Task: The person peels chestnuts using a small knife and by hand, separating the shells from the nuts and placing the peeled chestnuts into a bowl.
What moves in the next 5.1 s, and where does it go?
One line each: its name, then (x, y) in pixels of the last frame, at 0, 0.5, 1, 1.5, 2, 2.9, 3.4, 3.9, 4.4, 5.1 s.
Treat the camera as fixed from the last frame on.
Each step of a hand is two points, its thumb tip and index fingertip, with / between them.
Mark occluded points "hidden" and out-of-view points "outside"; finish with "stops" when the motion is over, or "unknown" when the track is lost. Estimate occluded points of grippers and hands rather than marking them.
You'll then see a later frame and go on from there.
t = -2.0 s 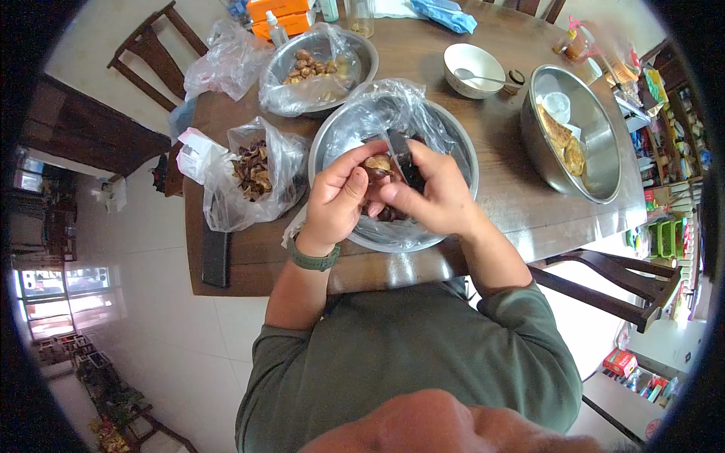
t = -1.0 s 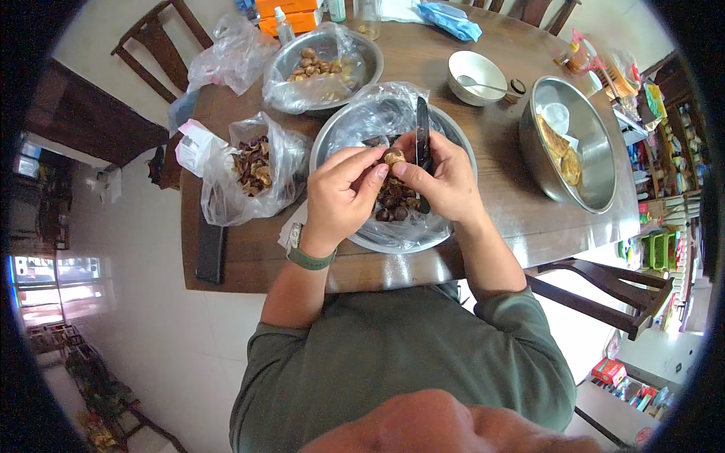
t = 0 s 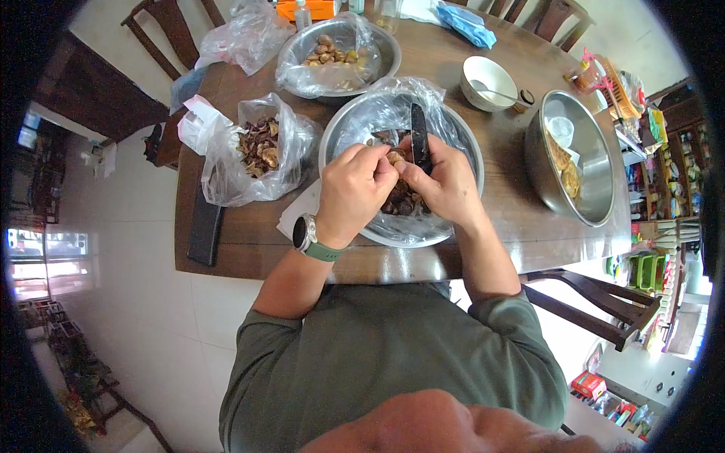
small black knife: (421, 153) (431, 152) (446, 164) (452, 167) (451, 167) (431, 144) (429, 149) (432, 151) stops
partly peeled chestnut: (394, 157) (401, 162) (423, 153) (430, 145) (431, 146) (411, 144) (408, 152) stops
left hand: (386, 160)/(385, 147) (386, 159)/(386, 151) (355, 132)/(356, 119) (255, 150)/(252, 139) (392, 153)/(393, 114) (410, 155)/(409, 128) (401, 159)/(403, 137) (405, 162)/(404, 140) stops
right hand: (401, 164)/(404, 152) (408, 161)/(405, 153) (434, 147)/(419, 143) (445, 141)/(426, 137) (445, 142)/(429, 136) (423, 159)/(420, 147) (417, 161)/(421, 157) (415, 165)/(428, 161) stops

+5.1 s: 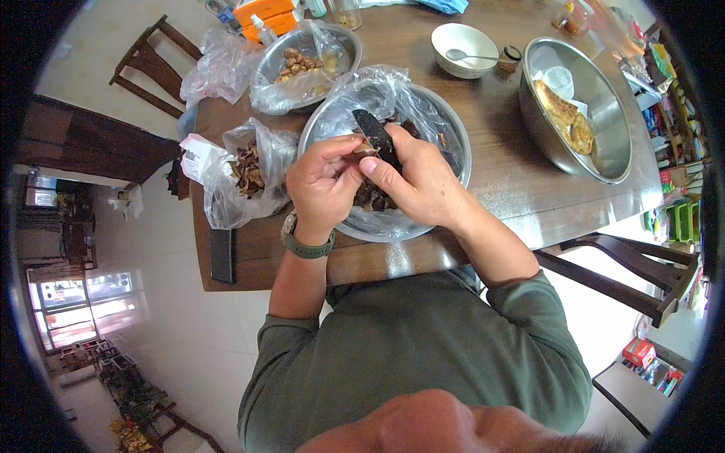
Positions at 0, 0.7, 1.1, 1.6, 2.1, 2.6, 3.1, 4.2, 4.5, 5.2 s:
small black knife: (383, 145) (382, 141) (377, 146) (373, 137) (376, 136) (369, 137) stops
left hand: (364, 161)/(354, 140) (373, 170)/(361, 139) (370, 163)/(357, 144) (364, 157)/(355, 139) (370, 167)/(359, 135) (370, 165)/(355, 141) (371, 175)/(355, 139) (363, 165)/(352, 139) (365, 162)/(350, 140) (355, 161)/(364, 139)
right hand: (365, 165)/(383, 153) (374, 158)/(369, 166) (368, 164)/(366, 169) (368, 157)/(377, 157) (372, 154)/(372, 165) (367, 157)/(375, 172) (368, 158)/(372, 162) (366, 158)/(374, 159) (363, 159)/(370, 155) (366, 156)/(365, 171)

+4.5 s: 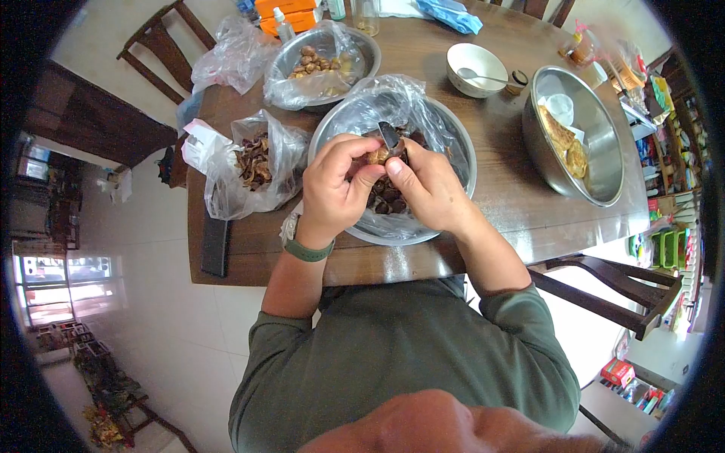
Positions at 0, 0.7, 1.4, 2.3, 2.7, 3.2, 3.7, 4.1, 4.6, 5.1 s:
small black knife: (391, 138) (392, 139) (390, 145) (394, 136) (388, 143) (392, 160) (423, 114) (413, 114) (407, 143) (405, 133)
partly peeled chestnut: (379, 154) (381, 155) (375, 161) (379, 152) (376, 156) (357, 128) (334, 116) hidden hidden hidden
chestnut shell piece: hidden hidden hidden hidden hidden (410, 162) (424, 126) (415, 126) (395, 138) (368, 155)
left hand: (386, 164)/(375, 141) (378, 162)/(386, 143) (375, 172)/(376, 148) (375, 161)/(381, 138) (376, 162)/(378, 144) (342, 131)/(357, 117) (316, 114)/(343, 109) (299, 42)/(290, 27) (402, 139)/(412, 120) (358, 160)/(363, 147)
right hand: (386, 161)/(388, 159) (388, 158)/(381, 174) (380, 170)/(390, 164) (383, 164)/(393, 155) (381, 167)/(394, 164) (389, 176)/(404, 153) (414, 132)/(408, 139) (406, 132)/(409, 140) (392, 150)/(405, 143) (394, 155)/(410, 141)

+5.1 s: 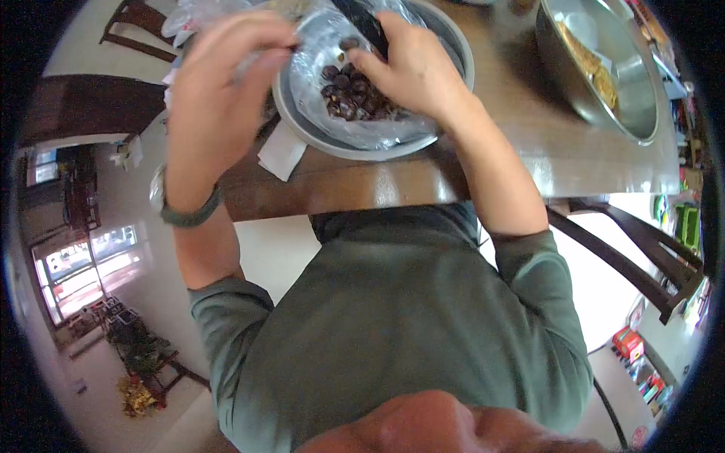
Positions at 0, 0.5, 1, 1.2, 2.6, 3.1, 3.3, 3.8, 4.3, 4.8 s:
small black knife: (369, 27) (413, 16) hidden hidden (397, 9) (423, 22) (425, 16) outside outside (431, 8)
chestnut shell piece: (293, 45) (219, 84) hidden hidden hidden hidden hidden hidden hidden hidden
left hand: (281, 53)/(285, 37) (216, 90)/(213, 82) (402, 208)/(402, 187) (406, 210)/(408, 195) (227, 74)/(221, 71) (242, 75)/(232, 73) (248, 78)/(239, 78) (319, 60)/(326, 46) (363, 35)/(365, 31) (378, 25)/(383, 18)
right hand: (357, 53)/(380, 38) (389, 25)/outside (388, 22)/outside (381, 23)/outside (374, 40)/(376, 22) (409, 17)/(409, 9) (414, 12)/(414, 1) outside outside outside

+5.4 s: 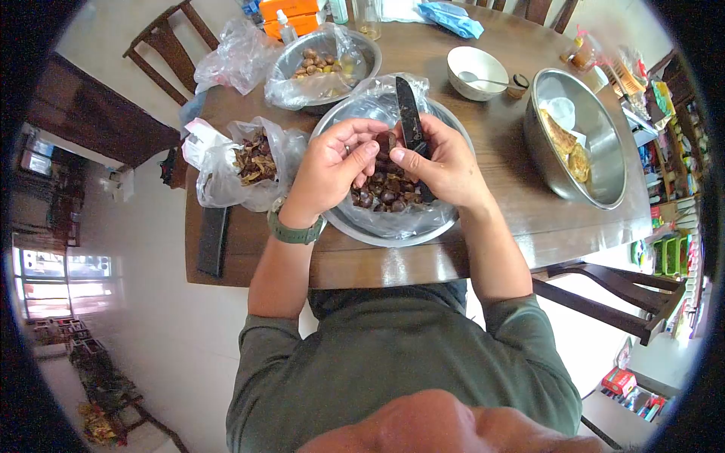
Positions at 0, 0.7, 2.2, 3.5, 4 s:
small black knife: (413, 136) (418, 138) (443, 125) (408, 126) (395, 140)
dark unpeeled chestnut: hidden hidden (373, 194) (372, 146) (352, 139)
left hand: (376, 145)/(386, 130) (376, 153)/(381, 120) (372, 199)/(381, 184) (372, 161)/(372, 131) (358, 155)/(348, 122)
right hand: (393, 155)/(393, 134) (392, 159)/(397, 140) (444, 113)/(434, 105) (413, 136)/(402, 128) (399, 150)/(394, 143)

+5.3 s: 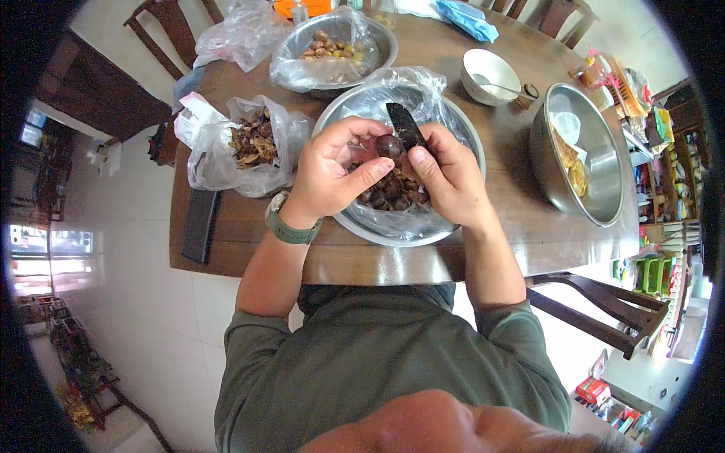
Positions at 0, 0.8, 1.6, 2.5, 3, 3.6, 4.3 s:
small black knife: (410, 136) (415, 140) (439, 140) (417, 169) (410, 169) (404, 176) (402, 189)
dark unpeeled chestnut: (389, 146) (387, 145) (364, 127) (364, 125) (366, 128) (363, 131) (355, 135)
left hand: (385, 163)/(385, 122) (385, 156)/(394, 132) (362, 139)/(376, 104) (368, 137)/(372, 103) (364, 137)/(374, 106) (366, 146)/(370, 106) (369, 148)/(352, 112)
right hand: (409, 153)/(406, 145) (408, 157)/(410, 151) (443, 157)/(439, 154) (416, 178)/(423, 189) (410, 178)/(419, 196) (402, 179)/(412, 199) (402, 179)/(401, 198)

